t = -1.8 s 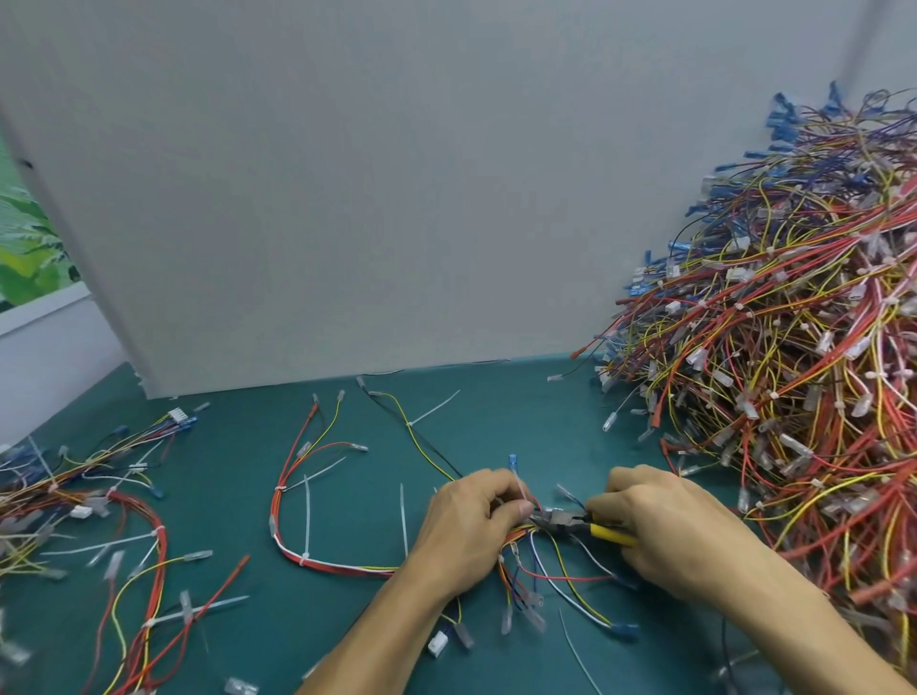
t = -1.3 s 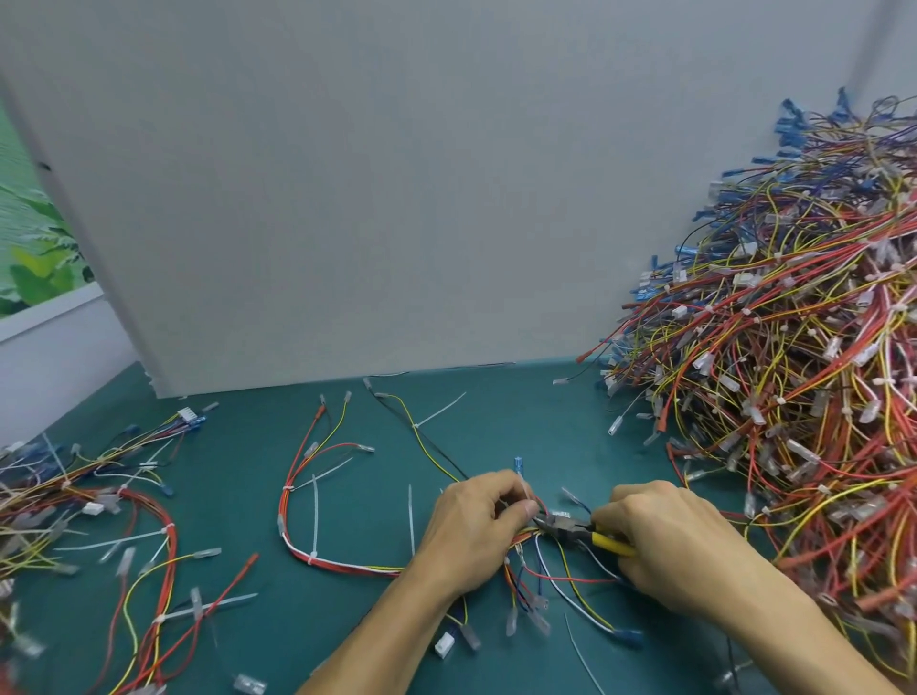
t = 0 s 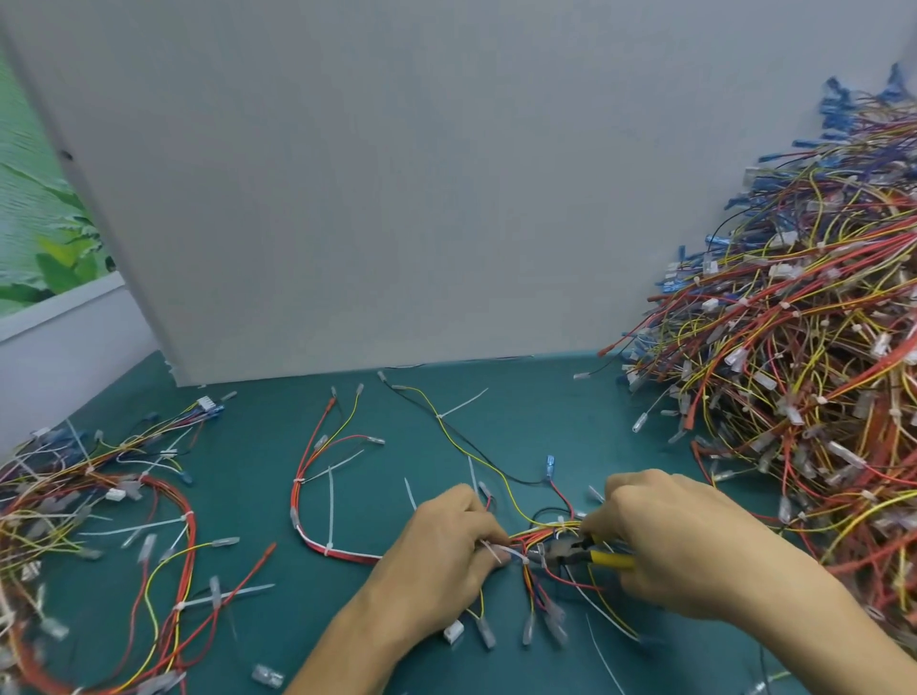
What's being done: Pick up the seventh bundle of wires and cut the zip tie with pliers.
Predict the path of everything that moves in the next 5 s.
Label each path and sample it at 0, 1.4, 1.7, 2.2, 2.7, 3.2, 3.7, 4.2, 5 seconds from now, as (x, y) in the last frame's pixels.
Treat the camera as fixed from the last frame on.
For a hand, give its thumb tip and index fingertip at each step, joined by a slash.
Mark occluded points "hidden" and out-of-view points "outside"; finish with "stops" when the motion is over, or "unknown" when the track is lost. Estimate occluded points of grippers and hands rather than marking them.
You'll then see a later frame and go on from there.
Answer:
yellow-handled cutting pliers: (593, 555) (557, 524) (565, 528) (548, 541) (545, 547) (548, 553) (523, 514) (505, 534) (498, 538)
red and yellow wire bundle: (494, 550) (448, 553) (448, 553) (455, 552) (461, 555) (458, 558) (434, 557) (436, 556) (436, 549)
bunch of white zip tie tails: hidden (432, 469) (469, 497) (466, 500) (469, 503) (458, 491) hidden hidden hidden
single white zip tie tail: hidden (476, 495) (482, 498) (479, 496) (482, 499) (477, 477) (465, 391) stops
left hand: (520, 539)/(519, 533) (452, 481)/(451, 482) (483, 502)/(491, 493) (481, 505)/(480, 527) (485, 508)/(482, 533) (479, 489)/(490, 510) (391, 495)/(369, 503) (436, 498)/(435, 518) (442, 494)/(444, 513)
right hand: (608, 547)/(588, 525) (545, 526)/(558, 503) (555, 532)/(566, 511) (569, 525)/(560, 521) (573, 535)/(566, 536) (592, 540)/(568, 543) (556, 507)/(541, 509) (540, 519)/(519, 520) (542, 527)/(535, 534)

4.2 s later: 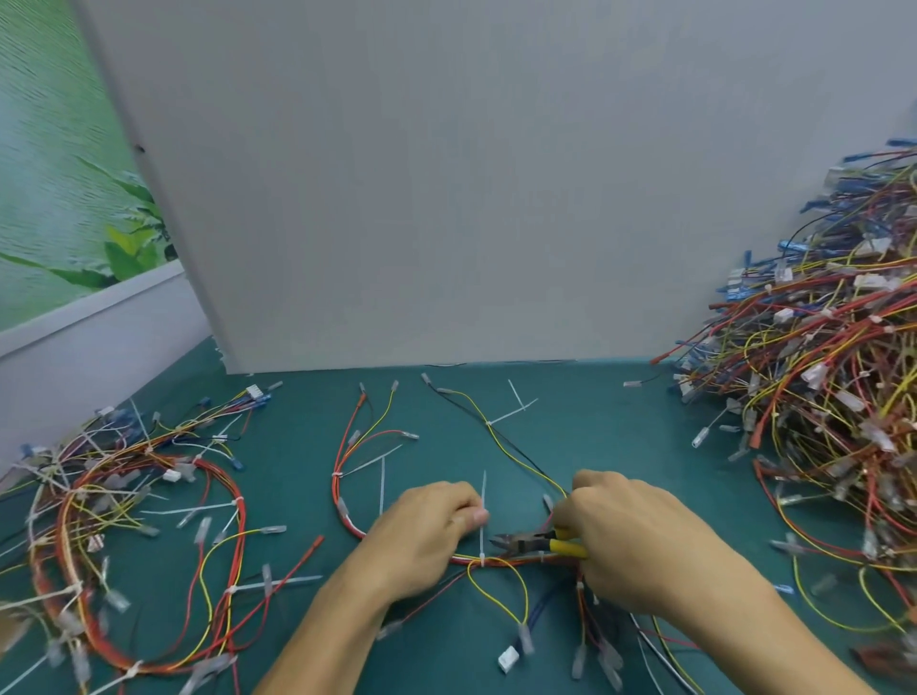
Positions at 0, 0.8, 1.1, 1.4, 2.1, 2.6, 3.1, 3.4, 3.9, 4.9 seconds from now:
yellow-handled cutting pliers: (553, 545) (546, 548) (548, 551) (557, 530) (504, 525) (571, 558) (607, 553) (547, 536) (520, 547) (514, 553)
red and yellow wire bundle: (480, 562) (482, 555) (483, 556) (487, 560) (486, 557) (509, 550) (550, 546) (497, 541) (473, 549) (459, 551)
bunch of white zip tie tails: hidden hidden hidden (427, 442) (431, 480) (433, 507) (444, 504) (441, 489) (445, 489) (433, 474)
left hand: (482, 502)/(479, 522) (488, 499)/(491, 519) (488, 498)/(490, 518) (431, 439)/(445, 456) (371, 471)/(375, 472) (460, 519)/(457, 526) (470, 530)/(467, 547) (463, 497)/(460, 520) (459, 492)/(460, 512) (444, 463)/(437, 488)
right hand: (592, 533)/(568, 531) (594, 541)/(585, 548) (566, 563)/(572, 549) (573, 534)/(584, 529) (520, 544)/(512, 506) (601, 568)/(607, 565) (618, 546)/(610, 521) (559, 531)/(565, 520) (538, 541)/(546, 539) (533, 548)/(536, 545)

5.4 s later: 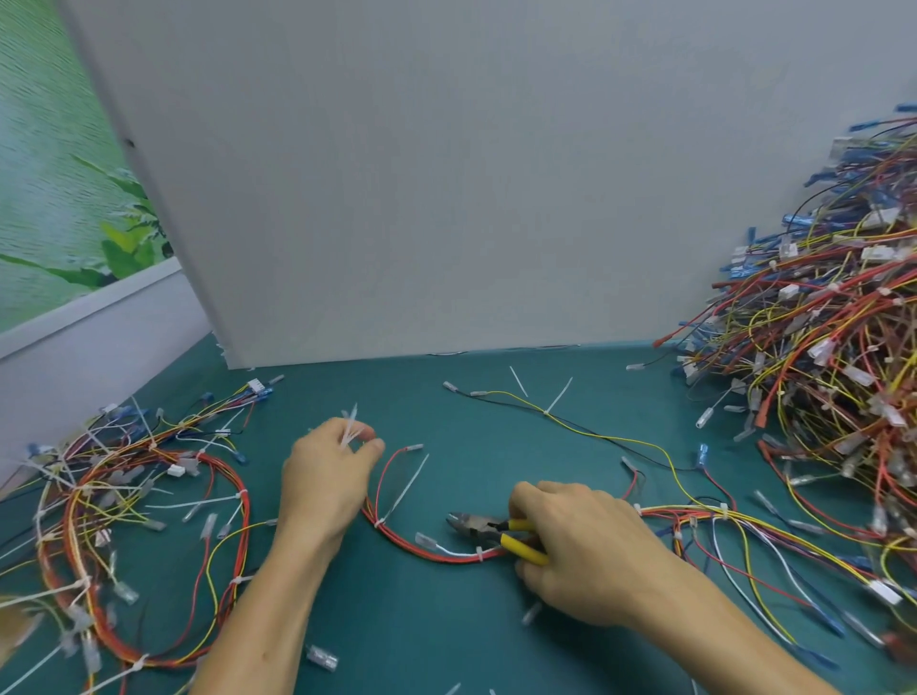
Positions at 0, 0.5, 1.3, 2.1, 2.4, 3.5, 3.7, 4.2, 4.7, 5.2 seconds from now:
yellow-handled cutting pliers: (506, 535) (514, 532) (502, 496) (490, 505) (489, 505) (488, 535) (489, 536) (564, 436) (585, 410) (553, 443)
red and yellow wire bundle: (494, 555) (494, 544) (500, 555) (490, 571) (492, 573) (511, 603) (512, 603) (593, 555) (591, 544) (590, 541)
bunch of white zip tie tails: (350, 427) (374, 439) (354, 428) (357, 428) (354, 431) (424, 479) (427, 477) (379, 413) (369, 418) (370, 414)
left hand: (373, 435)/(375, 437) (402, 438)/(382, 466) (411, 443)/(376, 448) (423, 435)/(388, 440) (420, 436)/(386, 439) (447, 503)/(452, 502) (448, 500)/(444, 508) (399, 433)/(395, 446) (401, 464)/(406, 445) (390, 408)/(415, 411)
right hand: (510, 542)/(517, 516) (516, 534)/(523, 507) (505, 505)/(515, 479) (502, 519)/(505, 487) (503, 515)/(507, 486) (512, 532)/(502, 519) (513, 536)/(505, 523) (574, 447)/(582, 434) (606, 421)/(605, 407) (597, 446)/(579, 436)

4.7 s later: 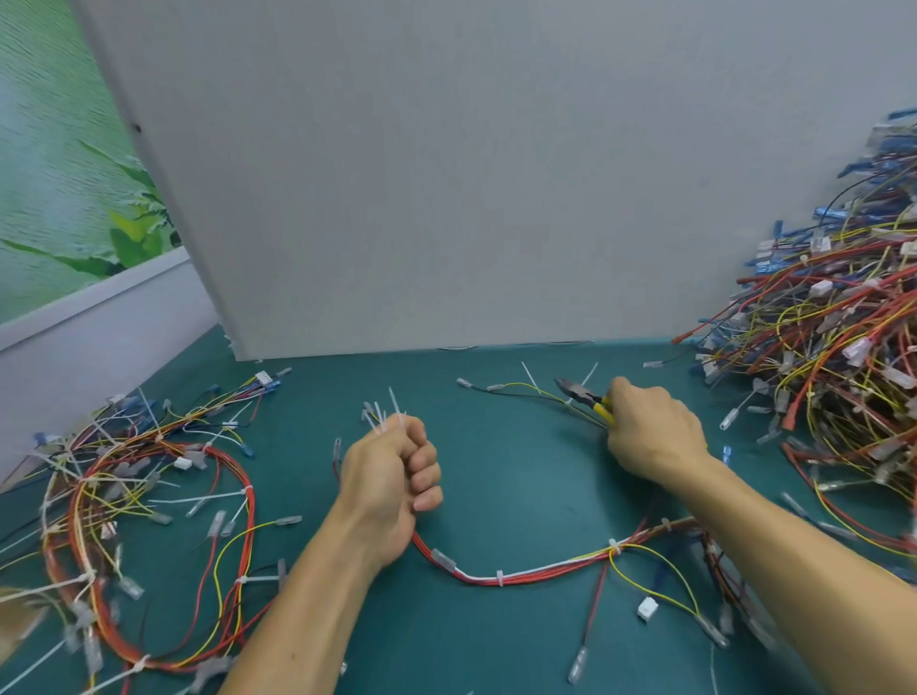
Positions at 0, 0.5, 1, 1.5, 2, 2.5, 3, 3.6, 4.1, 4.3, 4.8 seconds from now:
yellow-handled cutting pliers: (600, 408) (568, 442) (558, 561) (578, 523) (573, 530) (570, 528) (567, 528) (566, 520) (679, 514) (674, 523) (638, 492)
red and yellow wire bundle: (609, 549) (608, 545) (585, 607) (599, 598) (598, 600) (598, 598) (598, 596) (597, 599) (601, 594) (600, 592) (572, 527)
bunch of white zip tie tails: (380, 414) (380, 409) (480, 491) (459, 473) (460, 473) (460, 473) (461, 474) (457, 466) (551, 520) (596, 661) outside
left hand: (412, 461)/(417, 442) (401, 403)/(426, 407) (505, 512)/(512, 482) (499, 482)/(493, 491) (497, 483)/(490, 494) (498, 484)/(494, 495) (499, 485)/(493, 497) (499, 473)/(490, 484) (528, 577)/(525, 597) (553, 675)/(541, 689) (594, 622)/(565, 609)
right hand: (623, 420)/(622, 406) (614, 446)/(596, 436) (573, 534)/(573, 543) (589, 526)/(597, 525) (579, 522)/(581, 518) (588, 520)/(583, 509) (583, 513)/(581, 505) (585, 516)/(580, 509) (693, 548)/(687, 519) (699, 559)/(684, 529) (644, 497)/(636, 476)

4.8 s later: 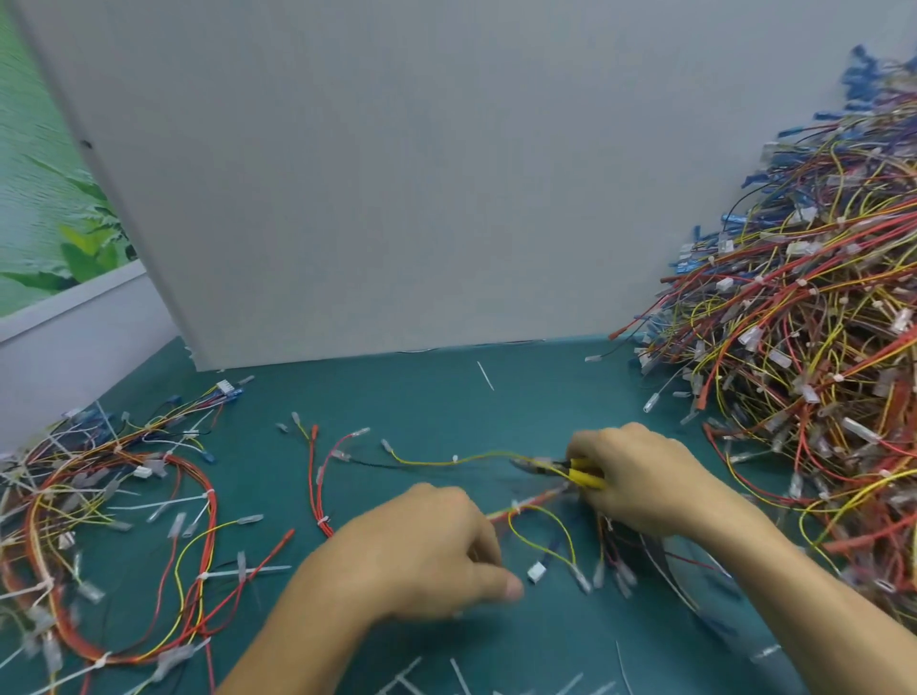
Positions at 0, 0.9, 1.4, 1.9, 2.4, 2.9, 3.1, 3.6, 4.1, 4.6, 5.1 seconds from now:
yellow-handled cutting pliers: (573, 471) (625, 379) (633, 409) (573, 451) (630, 367) (612, 352) (597, 351) (620, 377) (615, 376) (620, 366) (518, 413)
red and yellow wire bundle: (516, 507) (461, 417) (457, 435) (481, 406) (498, 396) (535, 484) (556, 497) (533, 469) (524, 466) (532, 451) (495, 435)
left hand: (521, 580)/(500, 574) (361, 403)/(357, 405) (360, 408)/(358, 410) (381, 376)/(387, 378) (294, 359)/(299, 350) (420, 411)/(445, 423) (460, 422)/(482, 432) (390, 385)/(386, 363) (375, 386)/(374, 374) (434, 430)/(412, 460) (530, 462)/(530, 450)
right hand: (578, 476)/(572, 457) (558, 387)/(598, 384) (605, 430)/(626, 435) (543, 417)/(528, 431) (586, 352)/(594, 352) (560, 353)/(560, 324) (548, 361)/(540, 330) (576, 376)/(582, 374) (576, 375)/(581, 374) (582, 362)/(588, 351) (505, 412)/(482, 393)

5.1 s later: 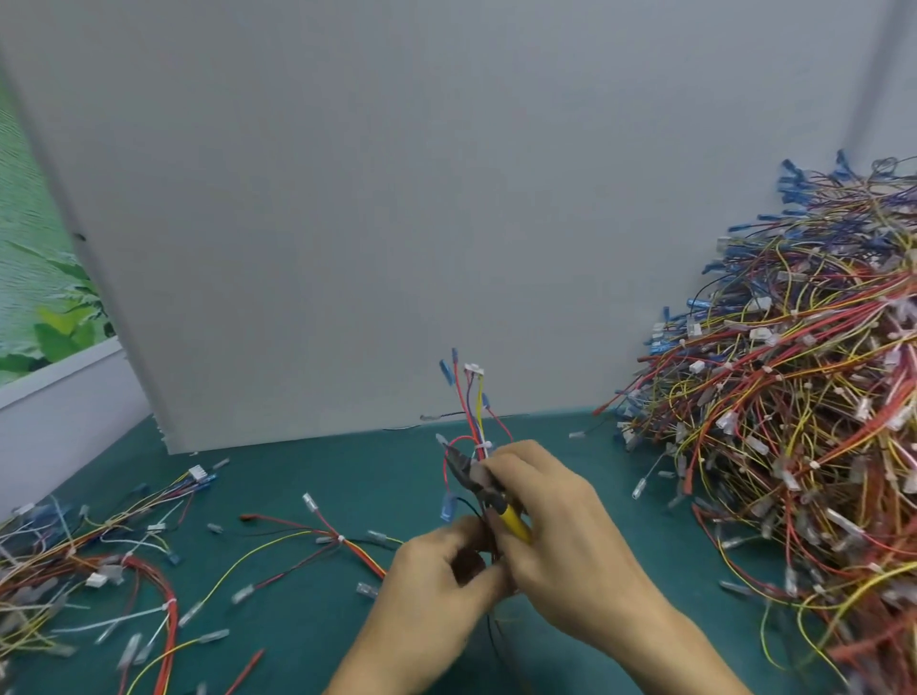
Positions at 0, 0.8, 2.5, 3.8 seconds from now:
yellow-handled cutting pliers: (507, 513) (508, 515) outside (515, 600)
red and yellow wire bundle: (484, 537) (459, 531) (823, 322) hidden
left hand: (521, 569)/(520, 552) (472, 552)/(506, 496) (441, 560)/(449, 531) (442, 563)/(450, 546)
right hand: (493, 511)/(470, 492) (463, 513)/(464, 509) (858, 210)/(863, 199) (482, 600)/(482, 548)

